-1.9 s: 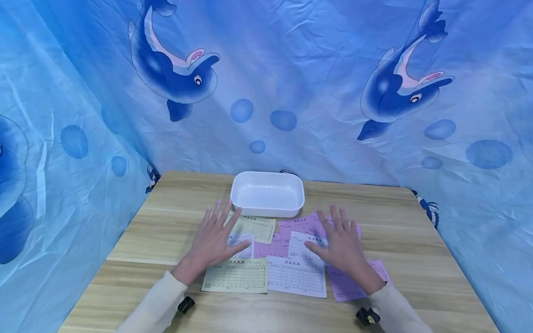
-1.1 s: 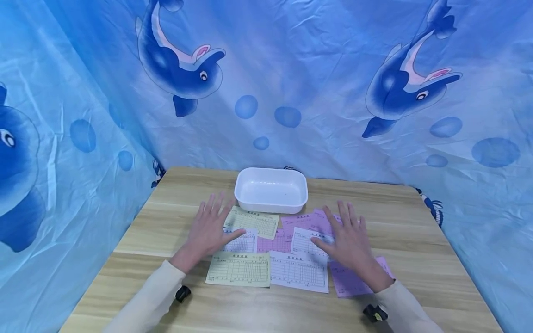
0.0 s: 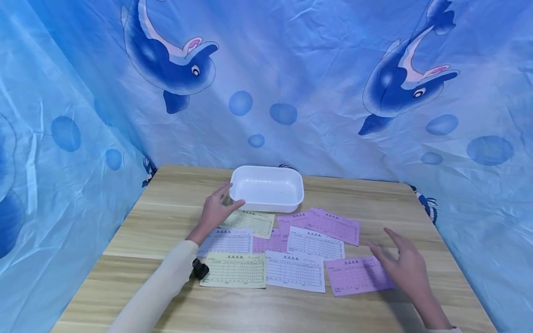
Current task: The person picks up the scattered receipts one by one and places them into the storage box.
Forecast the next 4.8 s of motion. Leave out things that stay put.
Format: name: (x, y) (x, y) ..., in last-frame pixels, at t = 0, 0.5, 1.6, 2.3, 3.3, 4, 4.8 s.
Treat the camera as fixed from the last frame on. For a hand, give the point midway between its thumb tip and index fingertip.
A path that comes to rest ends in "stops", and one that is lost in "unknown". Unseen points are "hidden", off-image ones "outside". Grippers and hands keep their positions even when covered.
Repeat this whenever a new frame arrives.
pink receipt: (360, 276) (360, 276) (358, 276) (361, 276) (353, 229) (327, 193) (290, 171)
right hand: (377, 239) (380, 251) (378, 266) (381, 269) (376, 228) (349, 194) (308, 170)

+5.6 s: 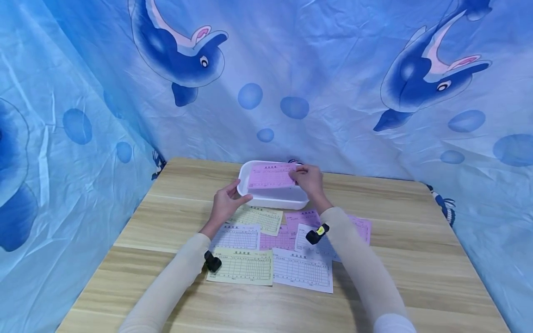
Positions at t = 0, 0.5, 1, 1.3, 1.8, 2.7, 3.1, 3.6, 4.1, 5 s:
pink receipt: (272, 176) (268, 183) (267, 187) stops
pink receipt: (361, 228) (361, 228) (361, 228) (361, 228) (361, 228) (361, 228) (361, 228) (361, 228) (349, 231) (355, 222)
right hand: (287, 172) (280, 178) (279, 178) (283, 173) (301, 169) (360, 200) (367, 214) (366, 223) stops

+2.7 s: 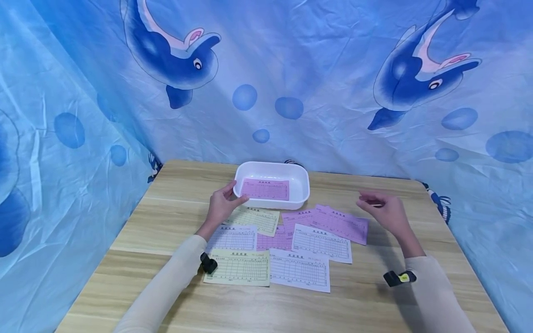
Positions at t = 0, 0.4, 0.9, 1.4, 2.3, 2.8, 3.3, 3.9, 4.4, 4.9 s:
pink receipt: (341, 224) (341, 224) (341, 224) (338, 225) (343, 218) (348, 214) (351, 205) (340, 184) (323, 174) (304, 168)
right hand: (356, 199) (363, 213) (363, 222) (361, 224) (364, 222) (370, 215) (375, 207) (363, 184) (342, 173) (321, 167)

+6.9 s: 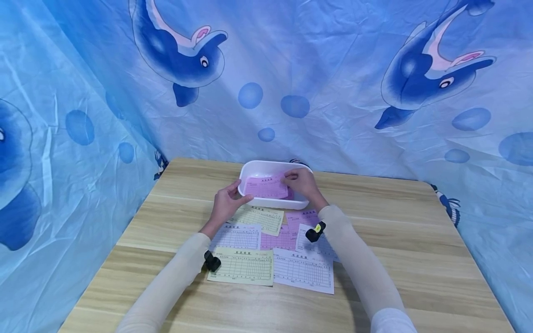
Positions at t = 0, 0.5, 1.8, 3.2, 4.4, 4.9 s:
white receipt: (319, 244) (319, 244) (319, 244) (326, 244) (327, 236) (328, 230)
right hand: (279, 179) (288, 172) (346, 210) (347, 239) (350, 235) (351, 229)

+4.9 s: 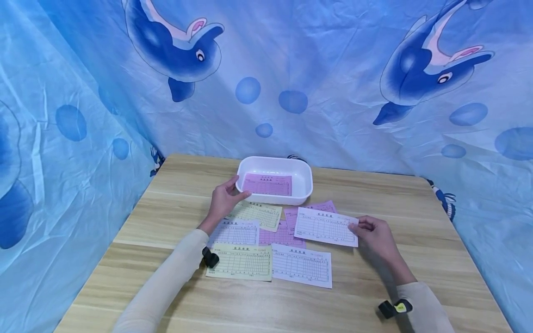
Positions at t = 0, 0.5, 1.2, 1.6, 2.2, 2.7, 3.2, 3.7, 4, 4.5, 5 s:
white receipt: (326, 227) (326, 220) (313, 197) (304, 181) (284, 170) (269, 173) (265, 179) (267, 182) (268, 187) stops
right hand: (348, 225) (348, 217) (336, 195) (326, 179) (302, 166) (287, 168) (279, 172) (280, 172) (286, 166) (310, 159) (328, 173)

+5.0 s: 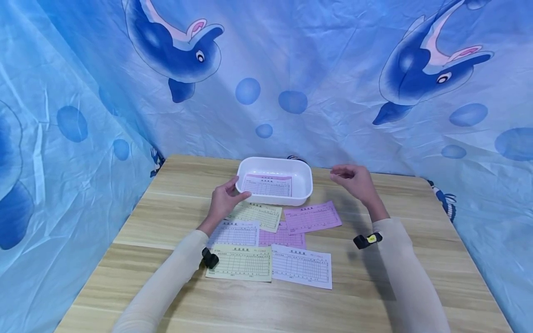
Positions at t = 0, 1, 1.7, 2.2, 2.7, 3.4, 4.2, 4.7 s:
pink receipt: (312, 217) (312, 217) (312, 217) (313, 217) (315, 220) (314, 212) (302, 192) (292, 177)
right hand: (328, 173) (327, 202) (326, 207) (327, 208) (330, 210) (332, 203) (323, 186) (312, 171)

